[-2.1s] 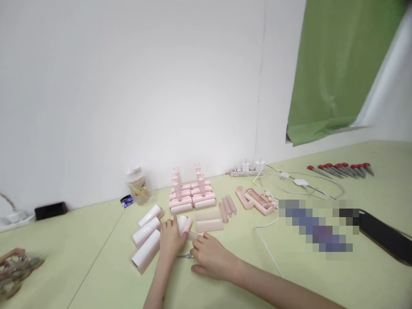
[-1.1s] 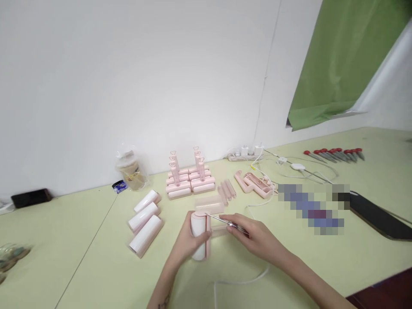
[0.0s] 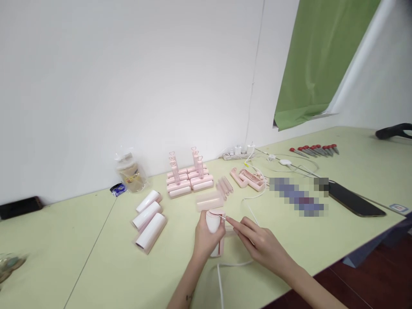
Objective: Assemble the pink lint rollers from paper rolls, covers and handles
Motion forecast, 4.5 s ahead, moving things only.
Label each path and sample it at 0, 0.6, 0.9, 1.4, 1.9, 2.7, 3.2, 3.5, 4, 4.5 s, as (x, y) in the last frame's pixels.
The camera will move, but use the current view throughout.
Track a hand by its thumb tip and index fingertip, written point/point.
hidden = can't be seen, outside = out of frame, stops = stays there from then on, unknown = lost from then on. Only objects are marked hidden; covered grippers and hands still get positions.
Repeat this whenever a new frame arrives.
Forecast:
white paper roll: (213, 230) (208, 233) (214, 235) (195, 225) (179, 218) (183, 216) (182, 216) (189, 201) (187, 191) (142, 214)
pink roller frame: (222, 239) (223, 230) (230, 230) (231, 224) (233, 231) stops
clear pink handle tube: (229, 228) (226, 224) (230, 222) (237, 219) (243, 216) stops
small clear-handled screwdriver: (228, 220) (228, 210) (221, 204) (230, 203) (205, 197) (204, 213) (205, 208) (211, 179) (195, 195) (180, 210)
translucent pink roller cover: (210, 202) (210, 202) (210, 202) (210, 202) (210, 202) (210, 202) (210, 202) (210, 202) (196, 216) hidden
round pink roll end plug: hidden hidden hidden hidden hidden (184, 211) (190, 203) (188, 210) (184, 222) (179, 236)
left hand: (221, 221)/(216, 216) (217, 214)/(209, 217) (220, 216)/(215, 218) (193, 209)/(190, 212) (185, 206)/(181, 205) (188, 212)/(182, 207) (188, 213)/(181, 205) (194, 200)/(190, 195) (188, 182)/(182, 180) (146, 205)/(126, 205)
right hand: (239, 231)/(225, 218) (233, 219)/(225, 210) (224, 209)/(223, 207) (234, 206)/(233, 208) (206, 197)/(204, 199) (207, 211)/(201, 215) (209, 207)/(207, 211) (212, 178)/(208, 180) (194, 208)/(191, 191) (183, 214)/(182, 211)

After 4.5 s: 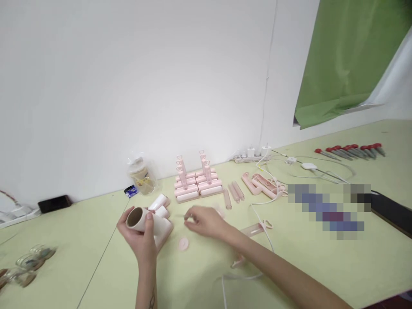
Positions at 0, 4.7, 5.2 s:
white paper roll: (145, 221) (155, 235) (155, 235)

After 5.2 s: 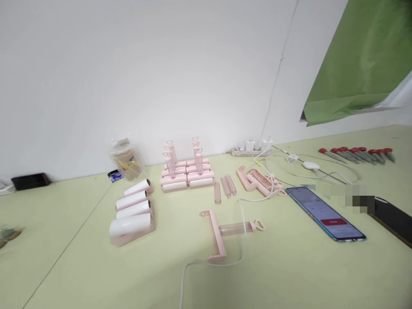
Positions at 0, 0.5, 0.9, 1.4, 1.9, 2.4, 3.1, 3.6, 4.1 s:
pink roller frame: (217, 235) (217, 235) (213, 242) (185, 229) (189, 222) (194, 228) (191, 230) (192, 231) (143, 220)
clear pink handle tube: (233, 229) (233, 229) (223, 231) (202, 221) (209, 221) (212, 234) (217, 243) (220, 245) (288, 180)
pink heart-loop handle cap: (255, 227) (255, 227) (239, 223) (220, 218) hidden hidden hidden hidden hidden
small clear-handled screwdriver: hidden (318, 213) (228, 223) (224, 223) (221, 223) (219, 228) (222, 243) (230, 248) (309, 176)

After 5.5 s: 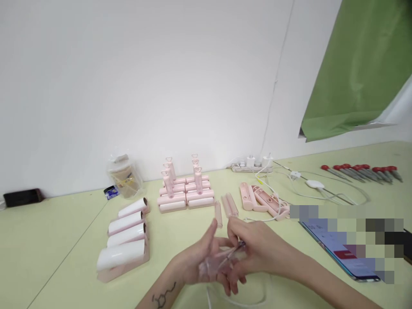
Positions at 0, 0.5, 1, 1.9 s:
clear pink handle tube: (216, 264) (196, 255) (209, 259) outside
pink heart-loop handle cap: hidden (212, 228) (226, 251) (314, 288)
small clear-handled screwdriver: (236, 249) (249, 246) (223, 245) hidden
left hand: (221, 223)/(244, 253) (205, 242)/(210, 238) (211, 267)/(218, 254) (203, 305)/(210, 292)
right hand: (231, 270)/(241, 244) (236, 224)/(241, 239) (227, 266)/(215, 237) (288, 259)/(309, 286)

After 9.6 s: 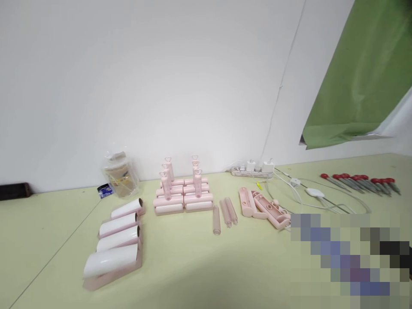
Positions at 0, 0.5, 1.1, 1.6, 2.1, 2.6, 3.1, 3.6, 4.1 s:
clear pink handle tube: hidden (199, 264) (234, 209) hidden hidden hidden hidden hidden hidden
small clear-handled screwdriver: hidden hidden hidden hidden (252, 240) (254, 252) (257, 269) (262, 294) (235, 281)
pink lint roller with heart handle: (169, 204) (169, 204) (169, 204) (170, 203) (175, 216) (205, 271) (239, 242) outside outside
translucent pink roller cover: hidden hidden hidden (172, 209) (179, 223) (207, 285) (190, 251) stops

